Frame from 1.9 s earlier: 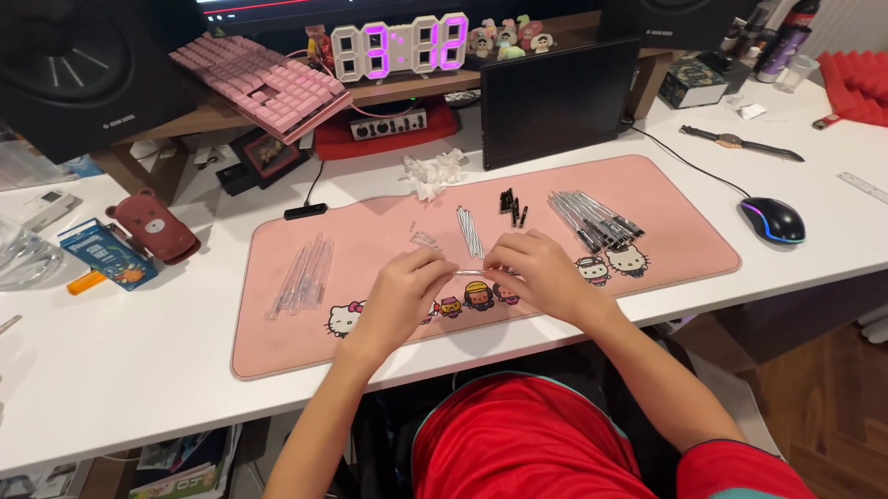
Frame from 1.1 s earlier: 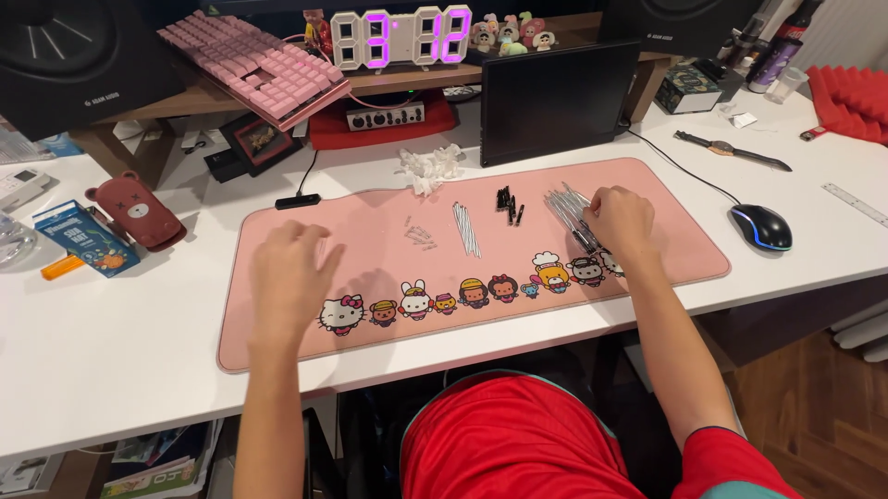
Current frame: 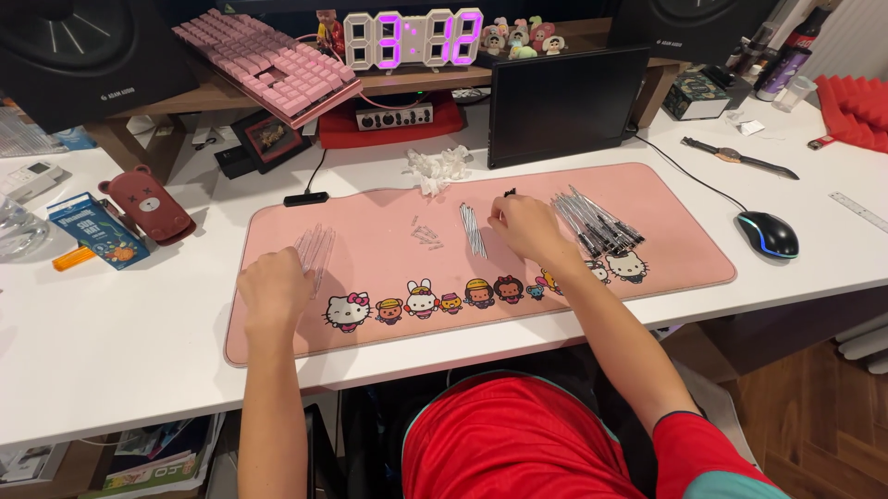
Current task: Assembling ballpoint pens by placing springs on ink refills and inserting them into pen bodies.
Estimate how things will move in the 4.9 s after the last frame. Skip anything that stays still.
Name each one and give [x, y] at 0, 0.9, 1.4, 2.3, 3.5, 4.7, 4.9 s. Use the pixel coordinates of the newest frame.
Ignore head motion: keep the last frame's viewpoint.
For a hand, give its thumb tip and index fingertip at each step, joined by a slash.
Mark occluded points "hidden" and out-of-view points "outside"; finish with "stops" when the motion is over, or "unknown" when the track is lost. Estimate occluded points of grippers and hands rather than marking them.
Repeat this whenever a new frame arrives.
clear pen barrel: hidden hidden hidden [337, 239] [438, 188] [438, 196] [441, 188]
small white tissue piece: hidden hidden [453, 158] [450, 157] [432, 192] stops
left hand: [309, 279]/[295, 275] [315, 267]/[315, 267] [315, 269]/[320, 268] [333, 255]/[325, 255] [426, 206]/[429, 209] [435, 208]/[429, 210] [439, 210]/[428, 208]
right hand: [495, 222]/[496, 222] [486, 189]/[483, 175] [457, 173]/[455, 168] [458, 159]/[457, 148] [438, 192]/[434, 184] [453, 175]/[448, 180] [439, 187]/[433, 192]

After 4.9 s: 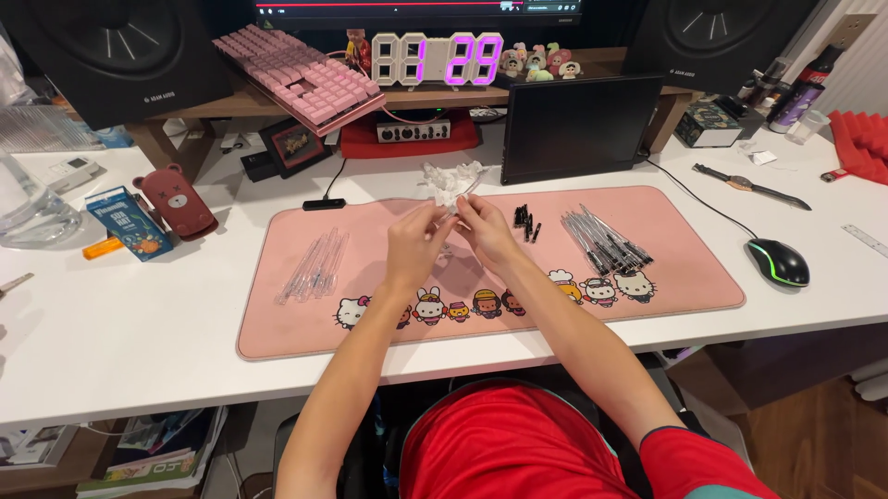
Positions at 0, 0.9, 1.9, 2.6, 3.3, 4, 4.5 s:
small white tissue piece: [451, 201] [483, 179] [485, 178] [452, 206] [449, 203] [481, 183] [487, 181]
right hand: [457, 197]/[451, 202] [476, 185]/[473, 188] [482, 178]/[480, 186] [454, 200]/[452, 200] [455, 198]/[452, 199] [487, 179]/[483, 185] [494, 175]/[490, 177]

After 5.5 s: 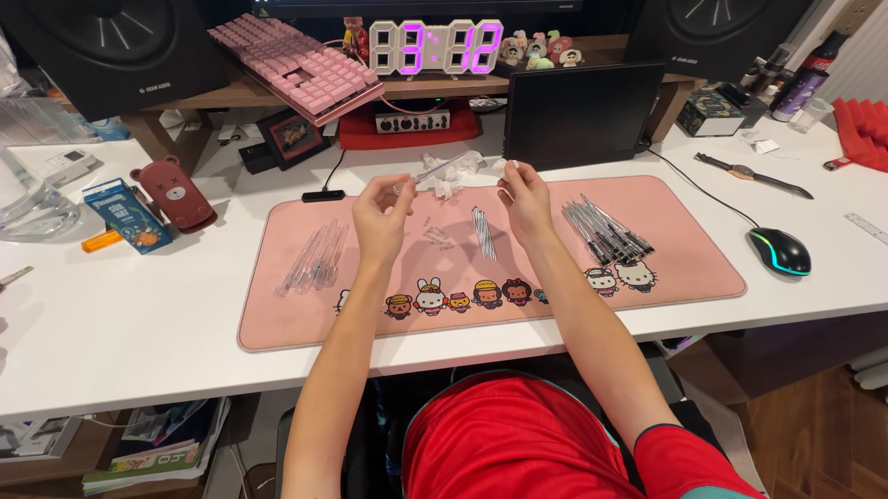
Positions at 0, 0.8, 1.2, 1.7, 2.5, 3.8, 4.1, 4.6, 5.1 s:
clear pen barrel: [436, 169] [422, 204] [420, 209] [424, 224] [427, 228] [430, 237] [435, 237] [414, 241] [413, 266]
small white tissue piece: [497, 168] [440, 213] [430, 210] [439, 184] [439, 198] [437, 200] [440, 201] [444, 188] [447, 187]
left hand: [413, 182]/[410, 174] [390, 176]/[393, 167] [387, 176]/[389, 169] [430, 197]/[431, 187] [436, 196]/[442, 194] [436, 198]/[441, 194] [441, 200]/[442, 196] [419, 217]/[412, 201] [407, 234]/[399, 228]
right hand: [507, 161]/[506, 164] [443, 209]/[438, 202] [433, 219]/[433, 215] [449, 182]/[440, 168] [442, 188]/[438, 177] [438, 194]/[430, 187] [440, 194]/[431, 187] [453, 187]/[449, 176] [495, 221]/[495, 221]

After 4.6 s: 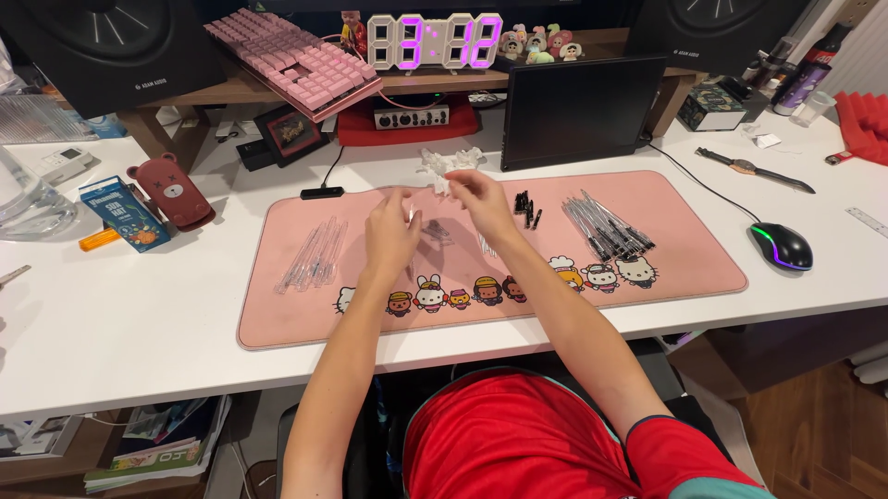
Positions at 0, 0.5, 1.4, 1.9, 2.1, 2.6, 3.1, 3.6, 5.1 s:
clear pen barrel: [412, 238] [411, 265] stops
small white tissue piece: [441, 184] [445, 183] [445, 183] [445, 183] [445, 183] [445, 183] [446, 182] [460, 158] [438, 186]
white ink refill: hidden hidden hidden [477, 212] [458, 202] [446, 198] [405, 173] [416, 175] [448, 181]
left hand: [417, 214]/[409, 197] [405, 231]/[397, 225] [413, 217]/[405, 208] [450, 208]/[446, 205] [463, 215]/[458, 220] [446, 207]/[450, 208] [413, 189]/[421, 199] [418, 192]/[428, 195] [443, 202]/[442, 205]
right hand: [451, 184]/[446, 173] [493, 217]/[494, 217] [498, 213]/[501, 222] [485, 200]/[493, 207] [461, 191]/[461, 196] [451, 181]/[446, 186] [442, 193]/[447, 177] [463, 162]/[471, 152] [441, 186]/[443, 195]

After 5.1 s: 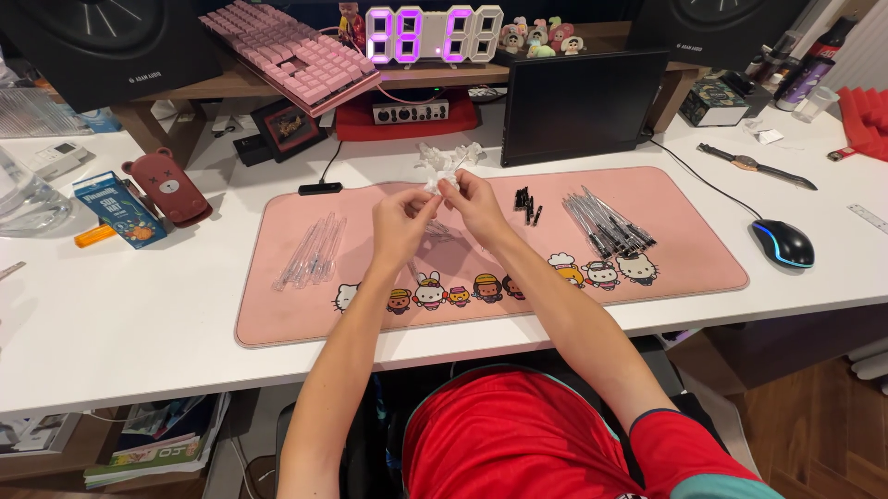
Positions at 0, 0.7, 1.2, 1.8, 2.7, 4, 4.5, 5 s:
small white tissue piece: [437, 183] [442, 182] [460, 173] [451, 180] [447, 179] [468, 169] [441, 184] [459, 170]
white ink refill: [447, 177] [448, 180] [441, 193] [429, 195] [434, 204] [454, 191] [441, 191] [453, 189]
left hand: [442, 199]/[441, 202] [440, 198]/[440, 200] [449, 203]/[443, 187] [445, 193]/[442, 180] [435, 188]/[436, 181] [447, 210]/[436, 200] [442, 201]/[430, 195] [449, 207]/[436, 199]
right hand: [440, 183]/[442, 191] [446, 176]/[447, 184] [467, 162]/[466, 174] [456, 171]/[452, 180] [455, 171]/[451, 173] [473, 161]/[469, 165] [434, 184]/[432, 188] [460, 167]/[457, 172]

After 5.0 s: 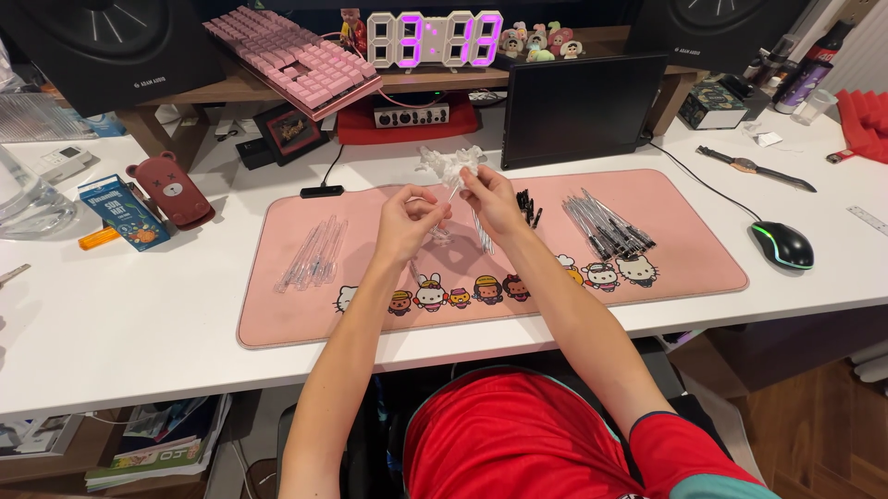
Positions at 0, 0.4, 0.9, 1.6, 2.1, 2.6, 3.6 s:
clear pen barrel: [412, 265] [412, 265] [412, 265] [412, 255] [411, 227] [448, 229] [442, 222]
white ink refill: [455, 191] [431, 184] [431, 179] [472, 191] [481, 184] [481, 176] [455, 196]
left hand: [451, 209]/[438, 201] [433, 199]/[426, 191] [431, 197]/[429, 190] [411, 225]/[395, 216] [420, 214]/[413, 207] [451, 221]/[458, 212] [449, 212]/[453, 204]
right hand: [462, 169]/[459, 175] [469, 160]/[474, 158] [463, 167]/[465, 162] [484, 163]/[482, 157] [491, 160]/[493, 151] [503, 151]/[507, 143] [462, 175]/[463, 168]

